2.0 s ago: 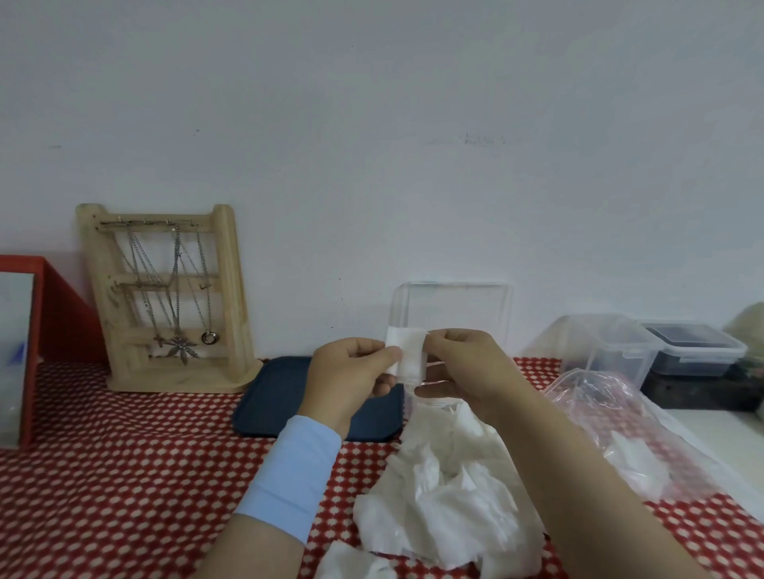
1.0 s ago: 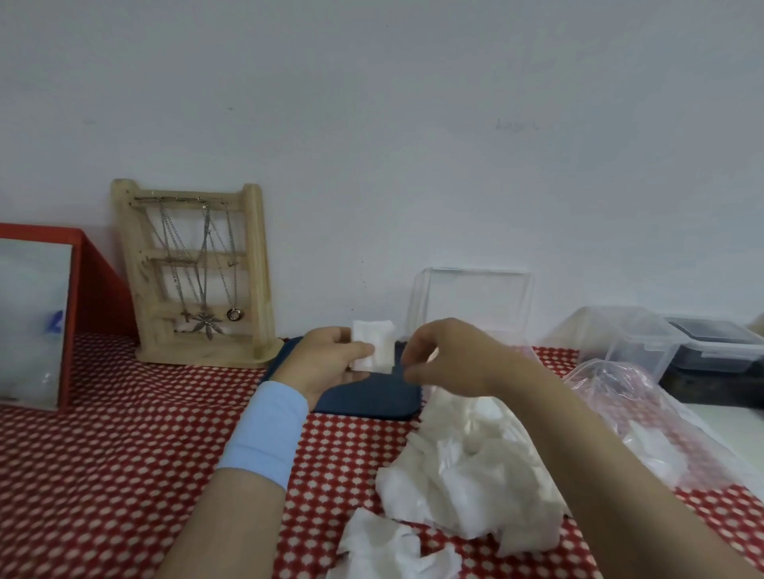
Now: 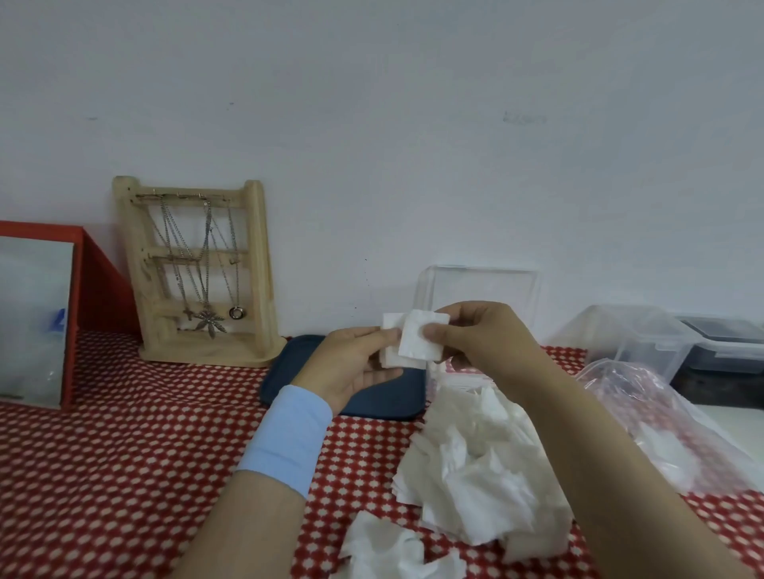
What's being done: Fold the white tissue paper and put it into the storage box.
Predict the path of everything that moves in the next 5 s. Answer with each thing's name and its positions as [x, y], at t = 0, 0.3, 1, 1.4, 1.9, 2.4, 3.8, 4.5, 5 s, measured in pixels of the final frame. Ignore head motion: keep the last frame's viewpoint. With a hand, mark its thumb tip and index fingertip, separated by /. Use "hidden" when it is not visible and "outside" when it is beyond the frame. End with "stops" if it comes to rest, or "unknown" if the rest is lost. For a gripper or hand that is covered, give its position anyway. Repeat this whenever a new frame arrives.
stack of white tissue squares: [395, 341] [417, 346] [467, 328] [481, 348] [451, 348] [445, 358] stops
stack of white tissue squares: hidden hidden hidden hidden hidden hidden [434, 358] [437, 362] [402, 379]
left hand: [401, 330]/[408, 334] [407, 321]/[419, 333] [438, 329]/[425, 308] [444, 345]/[457, 341] [437, 342]/[442, 321] [450, 346]/[448, 320] [424, 368]/[426, 357] [417, 341]/[434, 349] [399, 397]/[394, 370]
right hand: [426, 332]/[429, 331] [425, 339]/[430, 335] [466, 329]/[465, 326] [480, 349]/[493, 335] [464, 328]/[469, 349] [465, 349]/[454, 359] [446, 352]/[449, 356] [435, 361]/[441, 342] [413, 367]/[415, 355]

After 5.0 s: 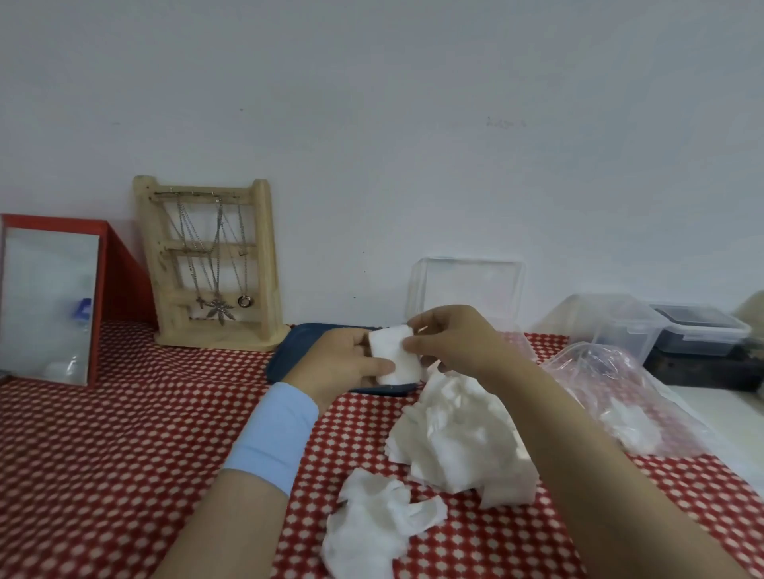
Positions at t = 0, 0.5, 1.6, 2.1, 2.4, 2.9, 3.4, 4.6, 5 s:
stack of white tissue squares: [395, 355] [326, 385] [339, 397] [325, 392] [323, 398] [337, 395] [328, 390] [346, 393] [349, 389]
left hand: [392, 371]/[389, 348] [320, 402]/[324, 378] [335, 411]/[339, 386] [317, 383]/[319, 375] [318, 387]/[322, 380] [331, 374]/[342, 376] [328, 376]/[331, 372] [343, 389]/[347, 381] [344, 394]/[347, 372]
right hand: [405, 343]/[407, 334] [370, 501]/[332, 480] [329, 389]/[332, 345] [393, 518]/[373, 503] [381, 497]/[370, 486] [355, 372]/[351, 376] [351, 371]/[347, 376] [353, 365]/[348, 371] [366, 383]/[347, 354]

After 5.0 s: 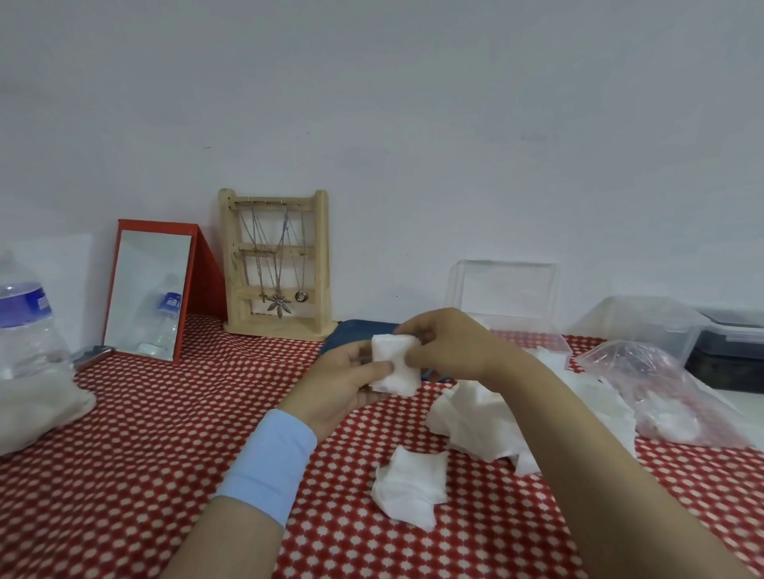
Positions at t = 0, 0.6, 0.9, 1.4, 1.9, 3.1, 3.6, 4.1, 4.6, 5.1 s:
stack of white tissue squares: [395, 364] [487, 295] [510, 315] [482, 334] [485, 334] hidden hidden hidden hidden hidden
stack of white tissue squares: [411, 486] [411, 486] hidden hidden hidden [406, 477] [420, 376] [420, 351] [406, 350] [409, 355]
left hand: [391, 367]/[393, 350] [469, 302]/[459, 271] [492, 306]/[493, 306] [482, 315]/[487, 303] [482, 318]/[481, 297] [401, 460]/[387, 455] [407, 372]/[412, 364] [393, 340]/[404, 345] [389, 355]/[397, 352] [400, 338]/[410, 345]
right hand: [411, 357]/[394, 334] [487, 289]/[489, 292] [520, 313]/[525, 315] [487, 311]/[496, 334] [503, 319]/[501, 331] [396, 459]/[379, 435] [433, 358]/[446, 354] [422, 342]/[425, 340] [427, 331]/[433, 333] [405, 345]/[412, 328]

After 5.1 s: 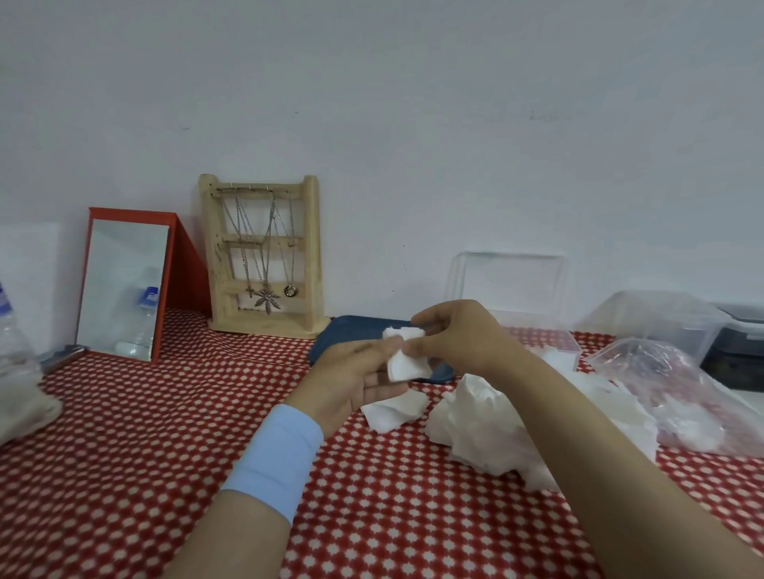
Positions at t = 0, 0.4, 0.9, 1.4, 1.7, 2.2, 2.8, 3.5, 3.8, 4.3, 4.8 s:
stack of white tissue squares: [407, 355] [346, 349] [338, 349] [321, 336] [387, 376] [389, 355] [379, 355] [338, 350] [356, 357] [380, 355] [416, 344]
white tissue square: [395, 411] [388, 409] [404, 342] [417, 378] [415, 366] [390, 399] [390, 399] [382, 388] [369, 336] [380, 354] hidden
left hand: [398, 338]/[408, 346] [338, 343]/[340, 339] [334, 347]/[342, 344] [305, 332]/[314, 342] [386, 365]/[391, 366] [380, 344]/[392, 344] [380, 360]/[385, 353] [329, 343]/[331, 340] [351, 345]/[354, 344] [373, 340]/[383, 346] [412, 344]/[414, 336]
right hand: [403, 346]/[410, 326] [378, 395]/[391, 385] [415, 334]/[408, 345] [438, 364]/[436, 381] [429, 351]/[420, 361] [405, 345]/[403, 350] [391, 352]/[391, 347] [381, 386]/[398, 373] [373, 335]/[393, 345] [377, 351]/[397, 344] [418, 328]/[421, 329]

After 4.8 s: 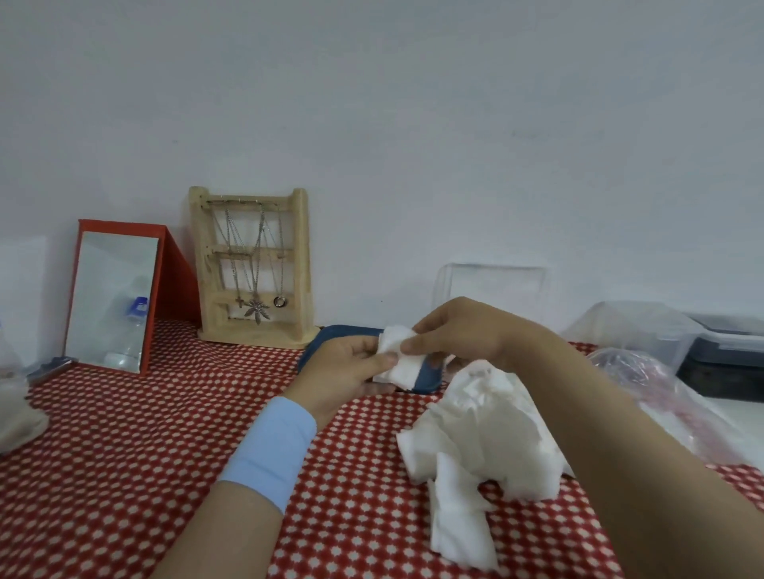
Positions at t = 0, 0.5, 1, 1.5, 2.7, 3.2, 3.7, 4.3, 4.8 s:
stack of white tissue squares: [400, 357] [505, 316] [487, 344] hidden hidden hidden hidden hidden hidden
stack of white tissue squares: hidden hidden hidden hidden [506, 338] [480, 336] [489, 332] [496, 327] [480, 327]
left hand: [396, 357]/[398, 349] [470, 305]/[472, 299] [473, 332]/[478, 328] [486, 336]/[486, 328] [508, 332]/[509, 335] [478, 327]/[483, 332] [480, 321]/[484, 327] [484, 315]/[496, 324] [477, 328]/[482, 327]
right hand: [401, 343]/[405, 343] [523, 316]/[529, 313] [483, 333]/[500, 342] [493, 338]/[485, 354] [505, 327]/[509, 329] [534, 381]/[535, 375] [513, 329]/[509, 331] [503, 321]/[512, 323] [523, 337]/[522, 341]

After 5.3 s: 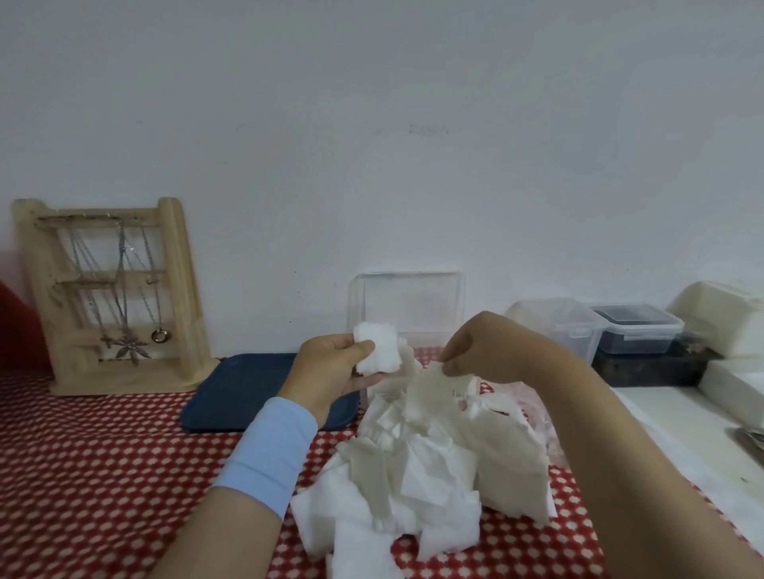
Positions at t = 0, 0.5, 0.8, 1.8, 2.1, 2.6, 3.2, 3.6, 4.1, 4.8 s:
stack of white tissue squares: [377, 347] [373, 349] [401, 345] [396, 329] [390, 341] [398, 340] [403, 334] [398, 338] [400, 353] [441, 342]
white tissue square: [432, 389] [406, 343] [408, 343] [401, 328] [405, 311] [401, 340] [405, 334] [412, 318] [401, 351] hidden
left hand: [374, 345]/[375, 341] [369, 341]/[375, 344] [383, 333]/[395, 338] [377, 323]/[391, 329] [379, 329]/[384, 335] [380, 318]/[399, 331] [375, 320]/[401, 333] [382, 341]/[394, 341] [399, 360]/[404, 347] [421, 341]/[425, 350]
right hand: [442, 367]/[438, 365] [417, 336]/[401, 339] [415, 339]/[409, 342] [412, 315]/[409, 324] [412, 297]/[412, 308] [397, 321]/[408, 323] [409, 321]/[413, 330] [414, 310]/[419, 321] [402, 346]/[403, 322] [443, 333]/[457, 335]

